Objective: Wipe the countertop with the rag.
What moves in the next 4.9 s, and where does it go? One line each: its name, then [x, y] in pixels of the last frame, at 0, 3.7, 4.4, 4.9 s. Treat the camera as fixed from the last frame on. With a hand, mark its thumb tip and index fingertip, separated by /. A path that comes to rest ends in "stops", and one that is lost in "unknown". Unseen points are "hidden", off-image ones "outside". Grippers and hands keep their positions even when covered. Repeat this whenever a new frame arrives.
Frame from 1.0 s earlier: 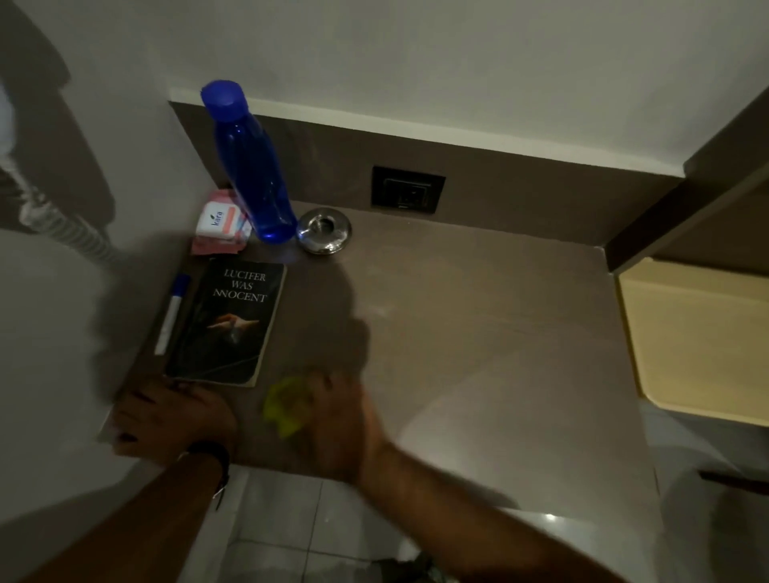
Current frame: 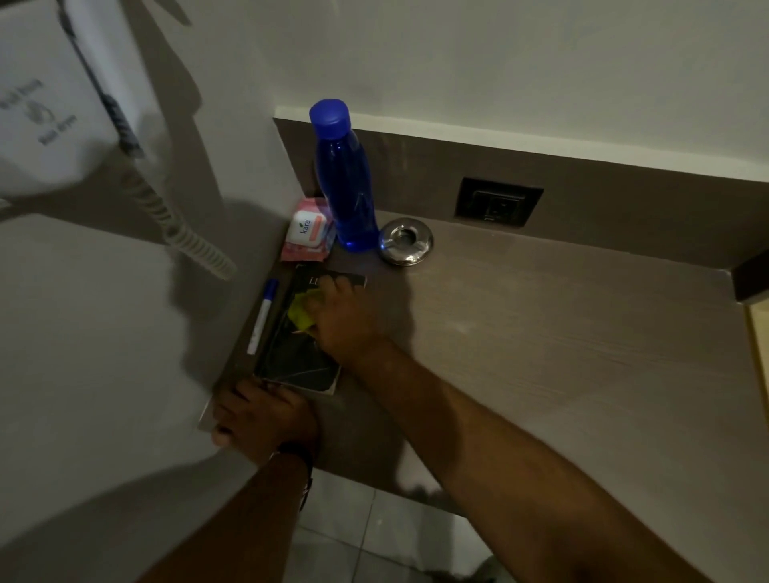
yellow-green rag: [305, 309] [432, 500] [679, 506] [672, 514]
right hand: [310, 328]/[311, 298] [438, 530]/[436, 487] [665, 522]/[708, 496] [734, 535]/[730, 534]

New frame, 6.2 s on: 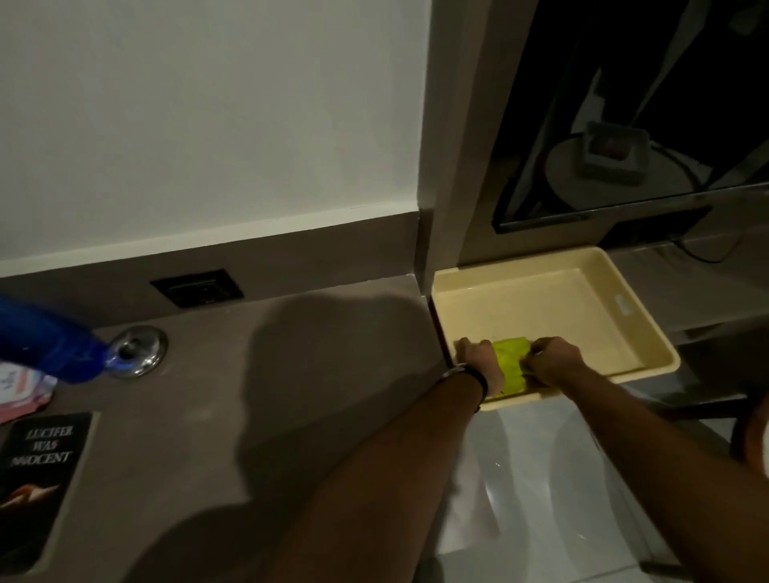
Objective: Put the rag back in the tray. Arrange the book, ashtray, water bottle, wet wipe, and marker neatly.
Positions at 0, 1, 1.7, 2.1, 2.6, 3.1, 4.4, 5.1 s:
black paperback book: [34, 490] [41, 480] [61, 487] [82, 467] [144, 456] [202, 448] [187, 446] [187, 446]
round steel ashtray: [136, 351] [136, 351] [136, 351] [136, 351] [136, 351] [136, 351] [199, 323] [364, 303]
left hand: [496, 360]/[482, 347] outside [2, 474]/outside [95, 455]/[99, 457] [98, 463]/[85, 468] [164, 453]/[156, 456] [180, 351]/[180, 340] [351, 325]/[352, 320]
right hand: [523, 359]/[528, 352] [145, 499]/[164, 493] [45, 489]/[68, 485] [124, 458]/[136, 463] [151, 457]/[165, 458] [221, 446]/[233, 446] [204, 326]/[212, 319] [376, 305]/[382, 305]

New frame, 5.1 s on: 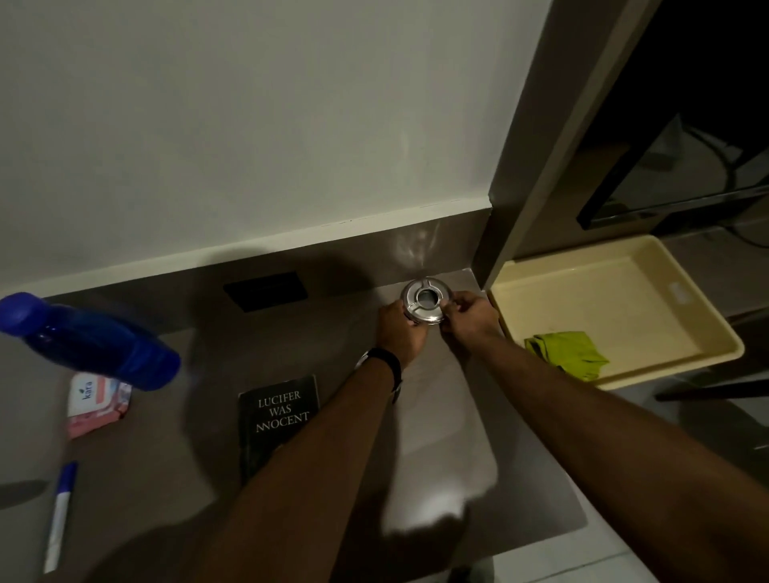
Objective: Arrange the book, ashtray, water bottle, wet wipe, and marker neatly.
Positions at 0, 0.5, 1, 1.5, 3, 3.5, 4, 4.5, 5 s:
blue water bottle: [96, 344] [96, 344] [96, 344] [88, 343] [233, 308] stops
pink wet wipe pack: [97, 400] [97, 400] [97, 400] [97, 400] [97, 400] [95, 378] [178, 422] [236, 452] [232, 465]
left hand: [422, 324]/[421, 318] [406, 332]/[407, 310] [232, 387]/[205, 371] [77, 358]/[40, 328] [240, 331]/[202, 282] [136, 391]/[76, 375] [206, 448]/[149, 438] [270, 483]/[217, 465] [197, 476]/[187, 481]
right hand: [443, 302]/[447, 302] [430, 304]/[440, 303] [343, 325]/[354, 321] [29, 378]/[96, 299] [209, 330]/[230, 279] [246, 391]/[270, 343] [255, 477]/[277, 439] [291, 474]/[310, 438] [287, 474]/[304, 441]

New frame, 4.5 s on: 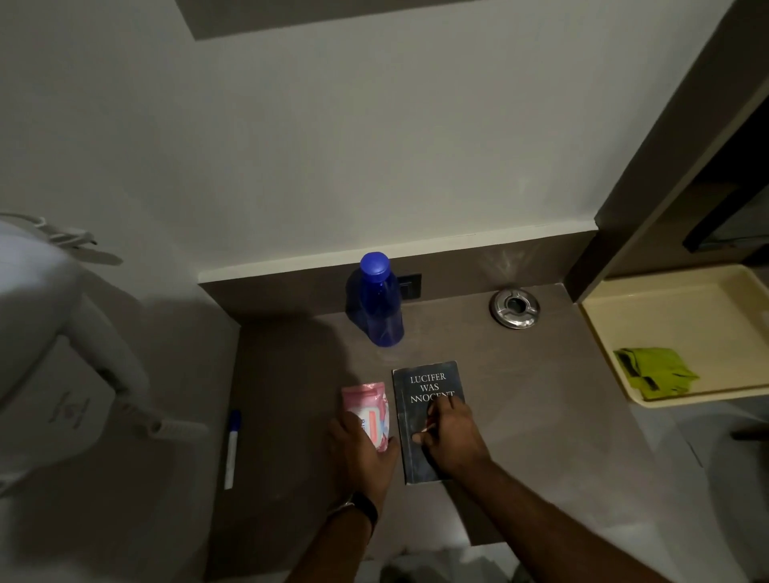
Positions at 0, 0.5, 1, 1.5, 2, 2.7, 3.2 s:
pink wet wipe pack: [368, 416] [367, 425] [370, 430] stops
white marker with blue cap: [231, 450] [231, 450] [231, 450] [237, 439] [367, 385] [485, 404] [423, 358]
left hand: [400, 443]/[354, 424] [343, 429]/[330, 433] [362, 436]/[351, 420] [227, 444]/[237, 435] [377, 394]/[373, 401] [470, 389]/[467, 382] [397, 366]/[402, 357]
right hand: [417, 437]/[430, 411] [414, 437]/[425, 413] [411, 439]/[422, 416] [429, 458]/[434, 457] [385, 423]/[375, 417] [496, 437]/[498, 433] [454, 358]/[448, 360]

